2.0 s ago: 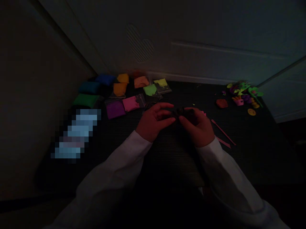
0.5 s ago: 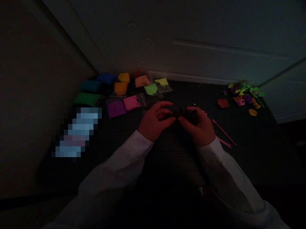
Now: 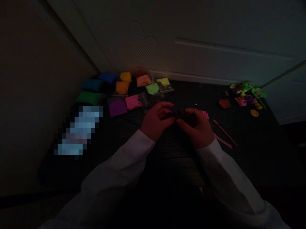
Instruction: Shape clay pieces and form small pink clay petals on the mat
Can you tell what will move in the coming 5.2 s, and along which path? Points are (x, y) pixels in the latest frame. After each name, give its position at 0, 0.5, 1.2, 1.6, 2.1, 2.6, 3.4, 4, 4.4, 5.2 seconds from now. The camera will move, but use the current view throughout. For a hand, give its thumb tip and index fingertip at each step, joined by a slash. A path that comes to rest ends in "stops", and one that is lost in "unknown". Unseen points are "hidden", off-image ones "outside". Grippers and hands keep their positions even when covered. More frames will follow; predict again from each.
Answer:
left hand: (176, 119)/(174, 107) (176, 118)/(172, 104) (178, 119)/(176, 105) (178, 119)/(177, 106) (178, 121)/(174, 107) (177, 119)/(173, 107) (175, 117)/(172, 103) (175, 116)/(177, 110) (173, 113)/(175, 109) (174, 114)/(173, 104)
right hand: (179, 122)/(182, 114) (182, 119)/(187, 109) (183, 117)/(188, 109) (182, 119)/(186, 110) (183, 118)/(188, 109) (181, 119)/(186, 110) (181, 118)/(188, 109) (182, 118)/(187, 110) (186, 115)/(185, 105) (189, 114)/(190, 107)

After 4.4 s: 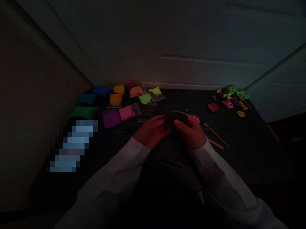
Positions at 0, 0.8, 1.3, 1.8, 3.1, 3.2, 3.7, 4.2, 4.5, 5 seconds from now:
black clay piece: (174, 120) (172, 117) (173, 118) (162, 112) (174, 124) (172, 125) (171, 124) (169, 124) (167, 124) (166, 123)
pink clay flower: (196, 119) (196, 119) (196, 119) (196, 119) (185, 124) (183, 126) (181, 126) stops
left hand: (164, 121)/(166, 116) (164, 122)/(163, 113) (169, 130)/(165, 114) (159, 118)/(161, 111) (173, 135)/(173, 119) (173, 135)/(174, 119) (174, 136)/(172, 118) (174, 135)/(174, 119) (173, 134)/(171, 119) (171, 131)/(169, 117)
right hand: (175, 122)/(174, 113) (178, 121)/(179, 114) (177, 125)/(181, 117) (213, 106)/(214, 98) (188, 134)/(185, 116) (187, 135)/(183, 118) (185, 135)/(180, 118) (182, 137)/(177, 121) (182, 137)/(177, 118) (184, 134)/(182, 119)

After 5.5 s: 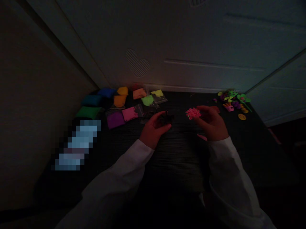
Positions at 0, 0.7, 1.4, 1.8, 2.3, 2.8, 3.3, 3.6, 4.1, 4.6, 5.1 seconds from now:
black clay piece: (166, 119) (172, 121) (172, 119) (172, 121) (171, 119) (171, 117) (173, 118) (172, 118) (168, 119) (166, 125) (166, 132)
pink clay flower: (193, 114) (197, 119) stops
left hand: (171, 127)/(166, 112) (172, 128)/(168, 117) (172, 127)/(169, 116) (174, 129)/(170, 115) (172, 128)/(167, 112) (171, 125)/(162, 115) (169, 124)/(165, 117) (170, 126)/(168, 116) (172, 132)/(171, 118) (171, 140)/(169, 123) (169, 145)/(170, 128)
right hand: (195, 117)/(197, 108) (179, 129)/(177, 116) (179, 125)/(176, 117) (180, 125)/(176, 117) (175, 126)/(175, 118) (175, 125)/(177, 118) (178, 122)/(179, 119) (178, 123)/(179, 119) (173, 130)/(172, 125) (174, 133)/(173, 130) (177, 137)/(175, 134)

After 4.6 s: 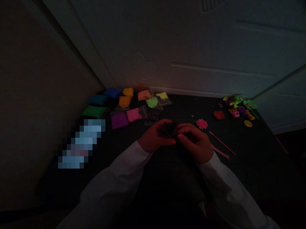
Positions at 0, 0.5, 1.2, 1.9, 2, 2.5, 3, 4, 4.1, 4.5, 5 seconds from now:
black clay piece: (170, 129) (170, 136) (177, 139) (175, 125) (175, 123) (181, 122) (186, 129) (186, 130) (185, 130) (184, 130) (182, 132)
left hand: (175, 145)/(174, 127) (173, 150)/(175, 132) (174, 149)/(178, 135) (173, 135)/(169, 120) (174, 133)/(168, 122) (177, 133)/(174, 123) (176, 133)/(178, 127) (173, 129)/(180, 129) (173, 129)/(179, 128) (171, 126)/(178, 125) (170, 124)/(178, 122)
right hand: (179, 137)/(178, 135) (181, 142)/(180, 139) (181, 138)/(182, 136) (179, 135)/(179, 128) (179, 133)/(179, 127) (179, 131)/(181, 129) (179, 137)/(177, 124) (179, 142)/(177, 121) (180, 143)/(177, 122) (178, 137)/(177, 128) (181, 136)/(177, 129)

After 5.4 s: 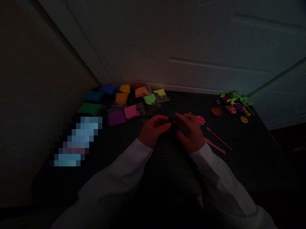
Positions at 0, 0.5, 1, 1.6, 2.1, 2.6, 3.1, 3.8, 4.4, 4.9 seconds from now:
right hand: (178, 130)/(175, 115) (178, 127)/(176, 121) (177, 126)/(179, 120) (173, 128)/(178, 121) (177, 126)/(177, 118) (175, 127)/(175, 121) (177, 126)/(175, 120) (176, 127)/(174, 122) (179, 129)/(178, 122) (181, 131)/(179, 123)

